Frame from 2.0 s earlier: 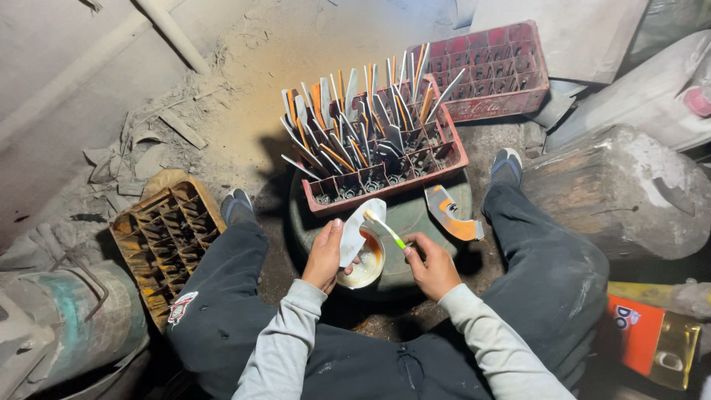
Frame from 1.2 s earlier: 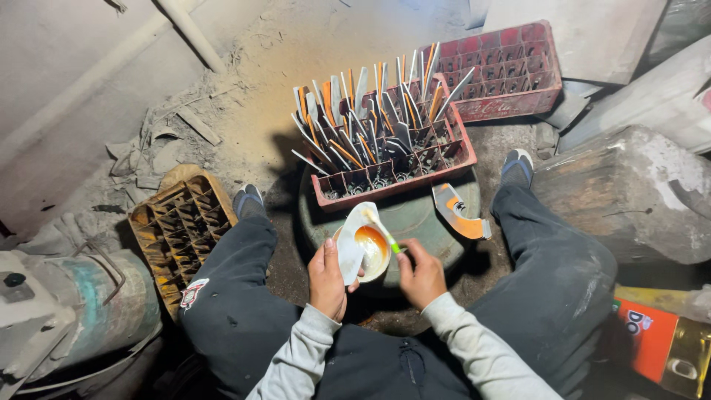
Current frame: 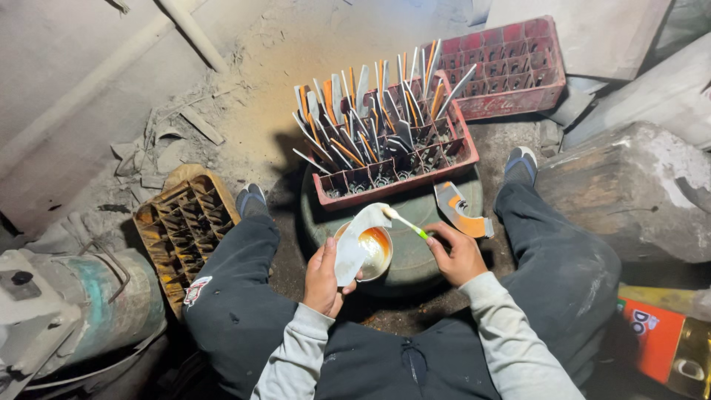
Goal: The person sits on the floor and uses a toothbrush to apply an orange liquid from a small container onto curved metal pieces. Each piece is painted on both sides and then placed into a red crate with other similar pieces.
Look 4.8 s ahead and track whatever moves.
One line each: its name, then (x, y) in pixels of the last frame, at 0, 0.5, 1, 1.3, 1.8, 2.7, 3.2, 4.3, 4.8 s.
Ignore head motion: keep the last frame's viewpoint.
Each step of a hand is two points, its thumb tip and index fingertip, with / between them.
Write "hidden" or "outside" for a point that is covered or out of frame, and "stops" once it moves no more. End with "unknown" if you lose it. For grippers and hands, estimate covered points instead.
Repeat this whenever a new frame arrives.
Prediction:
green and white toothbrush: (416, 229) (405, 239) (380, 254) (391, 244) (418, 218) (381, 249) (399, 234) (387, 248) (437, 237)
curved grey-white metal piece: (353, 238) (355, 235) (356, 233) (361, 236) (363, 235) (355, 232) (353, 237) (347, 217) (391, 256)
left hand: (328, 240)/(350, 239) (329, 236)/(352, 229) (327, 233)/(355, 235) (337, 236)/(359, 235) (341, 234)/(362, 234) (331, 232)/(353, 234) (331, 236)/(353, 235) (328, 238)/(338, 225) (371, 279)/(377, 231)
right hand: (429, 241)/(426, 231) (420, 249)/(417, 239) (396, 267)/(392, 256) (405, 257)/(403, 244) (430, 237)/(430, 228) (401, 259)/(395, 249) (411, 250)/(408, 241) (362, 264)/(361, 263) (429, 257)/(432, 266)

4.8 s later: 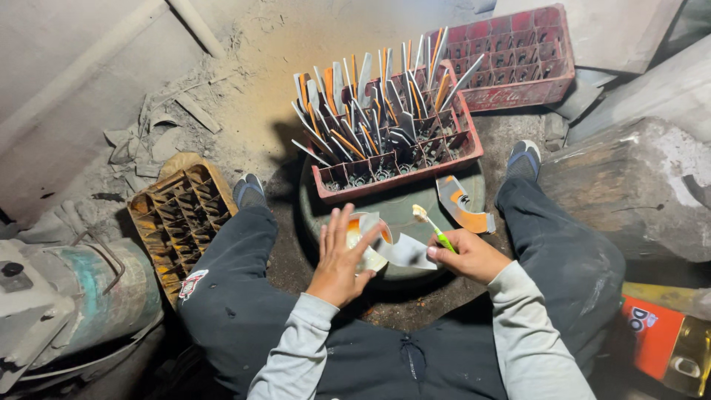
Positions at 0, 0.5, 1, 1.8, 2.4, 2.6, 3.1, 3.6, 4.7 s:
green and white toothbrush: (438, 232) (419, 224) (392, 244) (388, 244) (430, 208) (387, 240) (319, 309) (320, 318) (410, 226)
curved grey-white metal piece: (391, 250) (347, 233) (347, 227) (349, 229) (354, 231) (356, 232) (359, 240) stops
left hand: (370, 273)/(377, 226) (338, 254)/(338, 231) (341, 249)/(340, 223) (343, 253)/(340, 229) (347, 255)/(347, 228) (348, 256)/(347, 230) (350, 262)/(349, 240) (355, 265)/(353, 242) (355, 258)/(354, 237)
right hand: (429, 252)/(432, 261) (427, 234)/(436, 227) (407, 260)/(402, 242) (410, 251)/(407, 238) (443, 225)/(442, 215) (412, 247)/(409, 236) (368, 331)/(339, 314) (377, 306)/(359, 319) (423, 242)/(422, 231)

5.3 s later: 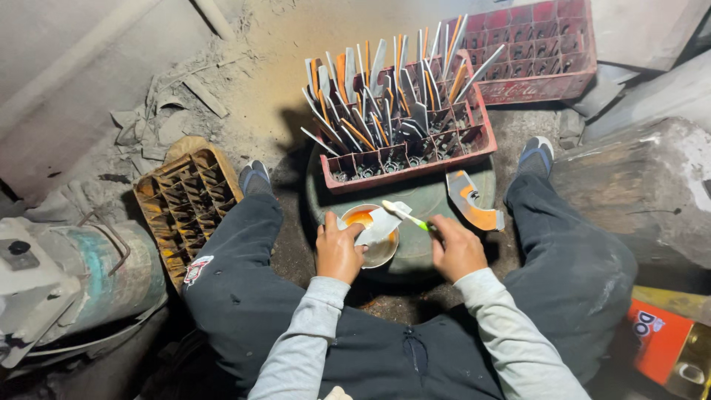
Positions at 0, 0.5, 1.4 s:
green and white toothbrush: (414, 220) (428, 218) (404, 247)
right hand: (432, 237)/(429, 226) (444, 232)/(442, 221) (425, 257)/(422, 244)

